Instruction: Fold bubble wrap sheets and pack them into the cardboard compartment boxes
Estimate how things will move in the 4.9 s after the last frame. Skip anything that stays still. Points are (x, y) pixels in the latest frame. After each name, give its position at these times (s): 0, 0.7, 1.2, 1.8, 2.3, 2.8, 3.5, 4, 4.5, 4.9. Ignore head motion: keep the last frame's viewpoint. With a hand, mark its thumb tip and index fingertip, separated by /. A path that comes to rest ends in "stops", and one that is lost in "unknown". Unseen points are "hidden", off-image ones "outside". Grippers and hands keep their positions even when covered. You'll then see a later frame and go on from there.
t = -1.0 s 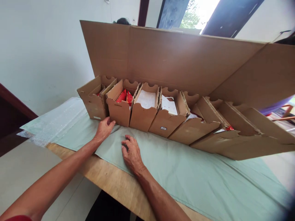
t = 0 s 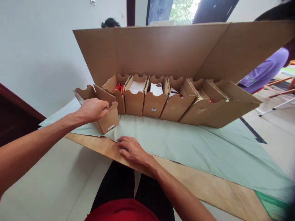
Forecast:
cardboard box with red and white packets: (99, 112) (147, 127) (166, 129) (189, 126) (189, 124) (186, 124) (183, 124) stops
small white label sticker: hidden hidden (115, 126) (115, 126) (113, 122) (122, 126) (153, 144) (150, 139) (134, 115) (134, 113)
left hand: (106, 111)/(103, 113) (122, 93)/(120, 89) (134, 135)/(131, 122) (113, 123)/(113, 123) (111, 122)/(111, 125) (120, 126)/(118, 129) (149, 142)/(149, 146) (145, 137)/(144, 140) (132, 115)/(131, 117) (133, 112)/(132, 115)
right hand: (121, 150)/(116, 146) (172, 155)/(173, 142) (169, 146)/(174, 144) (183, 146)/(188, 145) (184, 146)/(188, 146) (183, 147)/(188, 146) (167, 155)/(167, 153) (156, 142)/(153, 147) (158, 146)/(156, 147) (158, 147)/(155, 147)

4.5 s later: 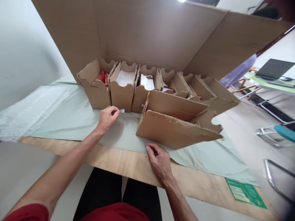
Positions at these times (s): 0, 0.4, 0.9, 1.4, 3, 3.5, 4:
small white label sticker: (122, 111) (122, 108) (122, 108) (122, 106) stops
bubble wrap sheet: hidden hidden hidden hidden hidden (29, 104) (35, 109)
left hand: (119, 111)/(119, 114) (120, 107)/(119, 110) (120, 109)/(120, 114) (124, 110)/(125, 109) (144, 139)/(142, 118) (44, 117)/(44, 113) (45, 132)/(46, 134)
right hand: (148, 147)/(145, 146) (149, 147)/(145, 147) (149, 149)/(146, 148) (149, 149)/(146, 148) (172, 146)/(178, 142) unknown

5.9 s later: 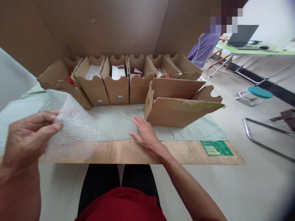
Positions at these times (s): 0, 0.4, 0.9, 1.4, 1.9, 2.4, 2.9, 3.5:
bubble wrap sheet: hidden (68, 135) (118, 125) (123, 140) (121, 149) (115, 145) (118, 147) (101, 130)
right hand: (131, 133)/(130, 122) (117, 151)/(114, 142) (143, 136)/(142, 127) (140, 147)/(146, 130) (144, 135)/(141, 140) (141, 142)/(148, 131) (145, 149)/(154, 134) (134, 125)/(134, 112)

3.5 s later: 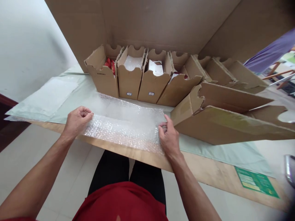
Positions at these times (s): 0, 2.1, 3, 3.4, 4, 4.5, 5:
bubble wrap sheet: (127, 125) (130, 132) (128, 129) (129, 130) (137, 140) (146, 147) (137, 127)
right hand: (161, 128)/(164, 115) (167, 150)/(163, 150) (162, 134)/(165, 129) (159, 133)/(162, 125) (164, 146)/(164, 143) (160, 167)/(165, 151) (158, 130)/(149, 130)

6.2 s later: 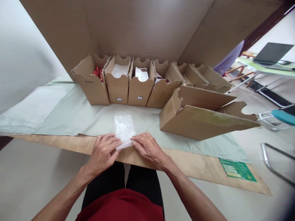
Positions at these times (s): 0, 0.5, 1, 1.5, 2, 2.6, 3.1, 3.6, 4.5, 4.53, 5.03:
cardboard box with red and white packets: (204, 115) (204, 115) (204, 115) (204, 115) (204, 115) (204, 118) (204, 118) (200, 118) (193, 121) (195, 122) (154, 95)
bubble wrap sheet: (124, 131) (125, 131) (122, 139) (143, 157) outside (233, 108) (214, 107) (213, 110) (211, 115) stops
left hand: (118, 147)/(123, 144) (118, 136)/(117, 129) (118, 142)/(115, 132) (140, 153)/(135, 132) (186, 115)/(193, 103) (189, 121)/(193, 124) stops
right hand: (133, 142)/(128, 141) (130, 142)/(127, 135) (129, 141)/(124, 141) (144, 156)/(140, 144) outside (241, 107)/(242, 110) (218, 105)/(216, 106) (210, 114)/(207, 117) (216, 132)/(206, 125) (214, 134)/(205, 128) (178, 117)/(173, 107)

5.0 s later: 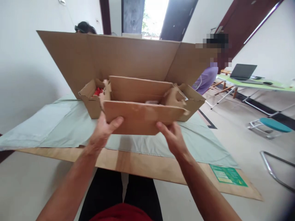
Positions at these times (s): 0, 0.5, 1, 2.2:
cardboard box with red and white packets: (142, 109) (137, 117) (131, 124) (57, 130)
left hand: (123, 119)/(119, 107) (114, 128)/(115, 115) (103, 129)/(108, 120) (34, 148)/(51, 135)
right hand: (158, 125)/(156, 118) (150, 135)/(151, 128) (141, 146)/(145, 134) (75, 151)/(80, 127)

